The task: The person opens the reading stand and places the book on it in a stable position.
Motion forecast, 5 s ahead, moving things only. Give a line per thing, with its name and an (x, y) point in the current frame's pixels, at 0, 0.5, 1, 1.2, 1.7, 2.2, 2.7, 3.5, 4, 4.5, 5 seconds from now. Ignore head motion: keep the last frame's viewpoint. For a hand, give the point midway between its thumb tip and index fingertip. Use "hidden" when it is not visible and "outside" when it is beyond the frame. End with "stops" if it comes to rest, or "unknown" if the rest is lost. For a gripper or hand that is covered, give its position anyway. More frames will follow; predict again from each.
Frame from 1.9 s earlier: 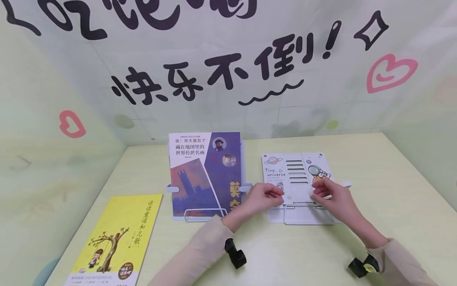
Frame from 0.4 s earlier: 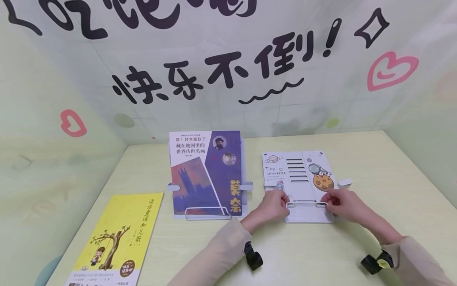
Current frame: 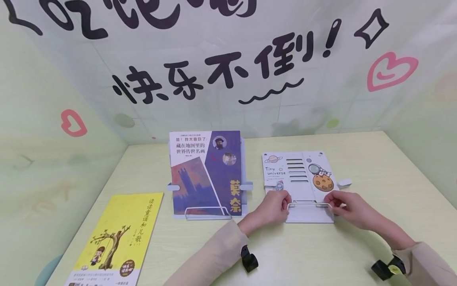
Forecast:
white astronaut-print reading stand: (300, 180) (300, 180) (300, 181) (300, 181) (300, 182) (300, 182) (300, 181) (301, 180) (305, 175) (311, 174) (318, 175)
left hand: (280, 208) (283, 212) (283, 215) (283, 215) (279, 184) (270, 173) (264, 170) (263, 168) (263, 159) (267, 154) (273, 148)
right hand: (321, 206) (324, 211) (326, 216) (327, 216) (323, 192) (318, 170) (320, 166) (323, 163) (331, 157) (346, 163) (358, 182)

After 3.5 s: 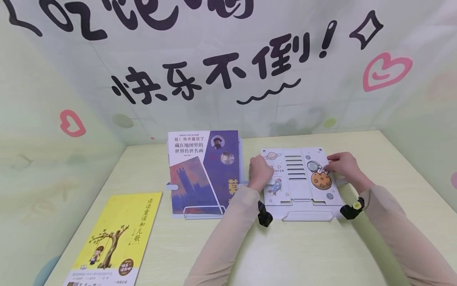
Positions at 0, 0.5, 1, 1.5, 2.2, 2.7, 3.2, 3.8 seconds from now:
white astronaut-print reading stand: (298, 179) (302, 174) (308, 173) (315, 174) (307, 176) (301, 175) stops
left hand: (262, 168) (261, 158) (265, 154) (271, 148) (277, 139) (279, 139) (294, 186) (300, 201)
right hand: (320, 163) (328, 156) (343, 162) (354, 181) (326, 198) (308, 198) (308, 199) (313, 191)

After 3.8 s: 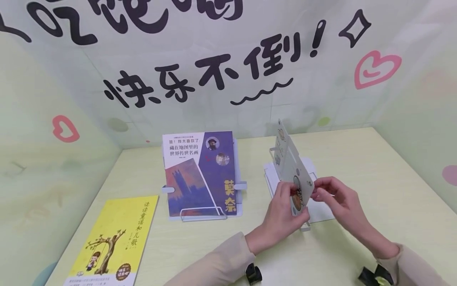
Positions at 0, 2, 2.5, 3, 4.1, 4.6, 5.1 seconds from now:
white astronaut-print reading stand: (294, 175) (307, 174) (311, 176) (312, 175) (314, 179) (310, 175) (304, 170)
left hand: (295, 199) (303, 200) (307, 202) (307, 185) (291, 144) (277, 144) (263, 150)

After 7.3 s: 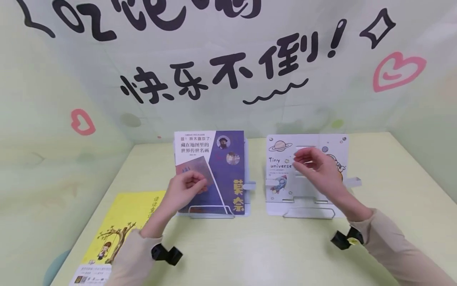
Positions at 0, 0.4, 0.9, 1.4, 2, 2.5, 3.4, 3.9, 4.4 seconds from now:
yellow children's book: (123, 236) (123, 236) (123, 236) (123, 236) (123, 241) (122, 246) (148, 207) (195, 180) (239, 159)
left hand: (200, 182) (162, 195) (124, 214) (95, 226) (92, 231) (93, 245) unknown
right hand: (288, 160) (241, 178) (185, 215) (156, 229) (144, 230) (145, 233) (174, 192) (220, 169) (266, 152)

